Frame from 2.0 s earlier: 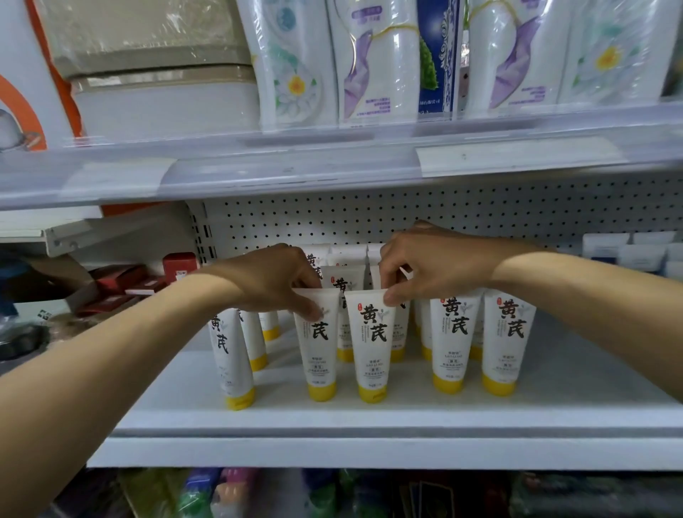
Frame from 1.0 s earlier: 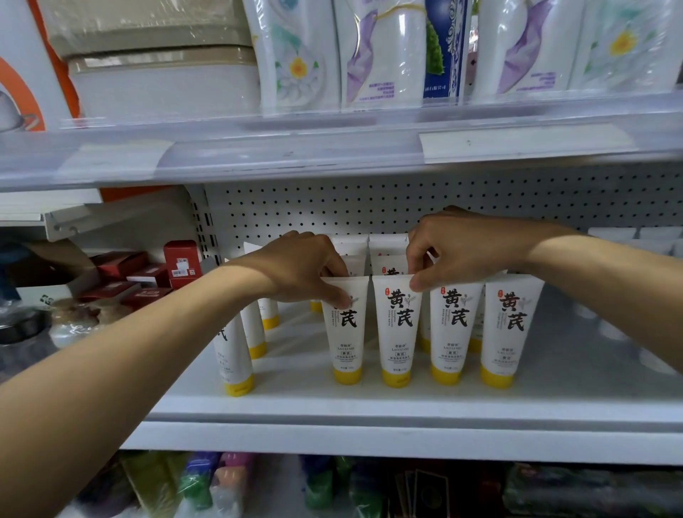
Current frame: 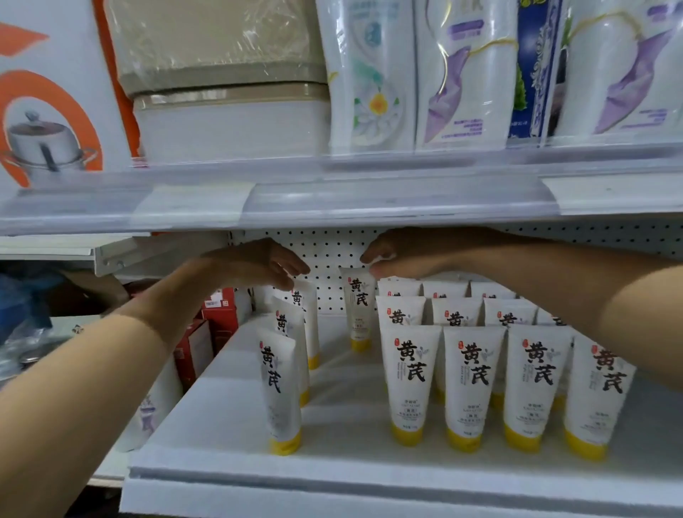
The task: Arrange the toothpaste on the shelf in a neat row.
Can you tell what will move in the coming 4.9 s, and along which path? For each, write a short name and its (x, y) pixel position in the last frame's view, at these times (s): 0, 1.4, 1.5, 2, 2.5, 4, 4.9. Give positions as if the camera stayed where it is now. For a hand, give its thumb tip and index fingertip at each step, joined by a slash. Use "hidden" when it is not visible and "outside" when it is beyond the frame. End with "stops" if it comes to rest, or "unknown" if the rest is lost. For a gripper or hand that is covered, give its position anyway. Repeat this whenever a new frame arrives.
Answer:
white tube with yellow cap: (280, 391) (280, 391) (280, 391) (280, 391) (280, 391) (280, 386) (346, 372)
white tube with yellow cap: (293, 336) (293, 336) (293, 336) (293, 336) (319, 344) (344, 325) (344, 325)
white tube with yellow cap: (307, 318) (354, 321) (355, 322) (355, 324) (355, 324) (355, 324) hidden
left hand: (290, 290)/(310, 273) (362, 291)/(367, 285) (361, 291)/(368, 286) (306, 289)/(312, 286) (323, 307)/(327, 308) (284, 379)/(304, 353) (357, 354)/(358, 326)
right hand: (373, 264)/(373, 267) (397, 280)/(394, 290) (396, 279)/(386, 288) (382, 278)/(379, 283) (391, 314)/(395, 317) (386, 351)/(391, 345) (397, 358)/(408, 355)

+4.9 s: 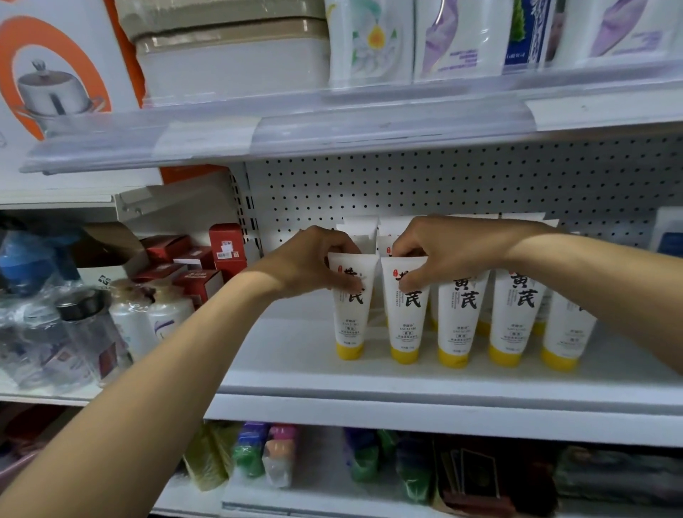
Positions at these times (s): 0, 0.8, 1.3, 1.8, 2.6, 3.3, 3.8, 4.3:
left hand: (361, 286)/(361, 263) (363, 348)/(334, 311) (359, 350)/(340, 329) (362, 353)/(343, 329) (379, 344)/(356, 337) (473, 362)/(434, 338) (475, 347)/(445, 343) (478, 351)/(448, 346)
right hand: (396, 287)/(406, 285) (402, 313)/(411, 315) (405, 355)/(428, 348) (390, 347)/(420, 345) (435, 359)/(451, 354) (502, 350)/(518, 347) (503, 345)/(522, 345) (503, 351)/(518, 349)

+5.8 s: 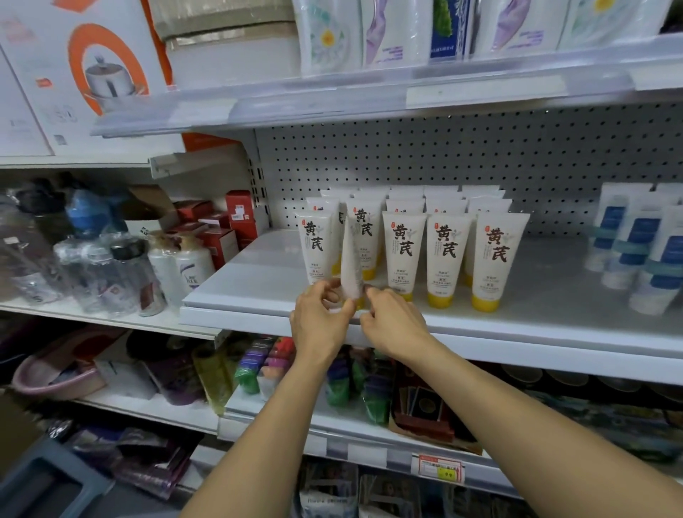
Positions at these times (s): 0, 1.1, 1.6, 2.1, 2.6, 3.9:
left hand: (355, 298)/(342, 287) (365, 281)/(342, 283) (401, 297)/(387, 300) (413, 292)/(380, 282) (407, 288)/(383, 288) (454, 296)/(424, 295)
right hand: (366, 307)/(364, 289) (371, 308)/(362, 290) (475, 297)/(499, 311) (475, 302)/(496, 291) (478, 297)/(496, 294) (478, 301)/(491, 295)

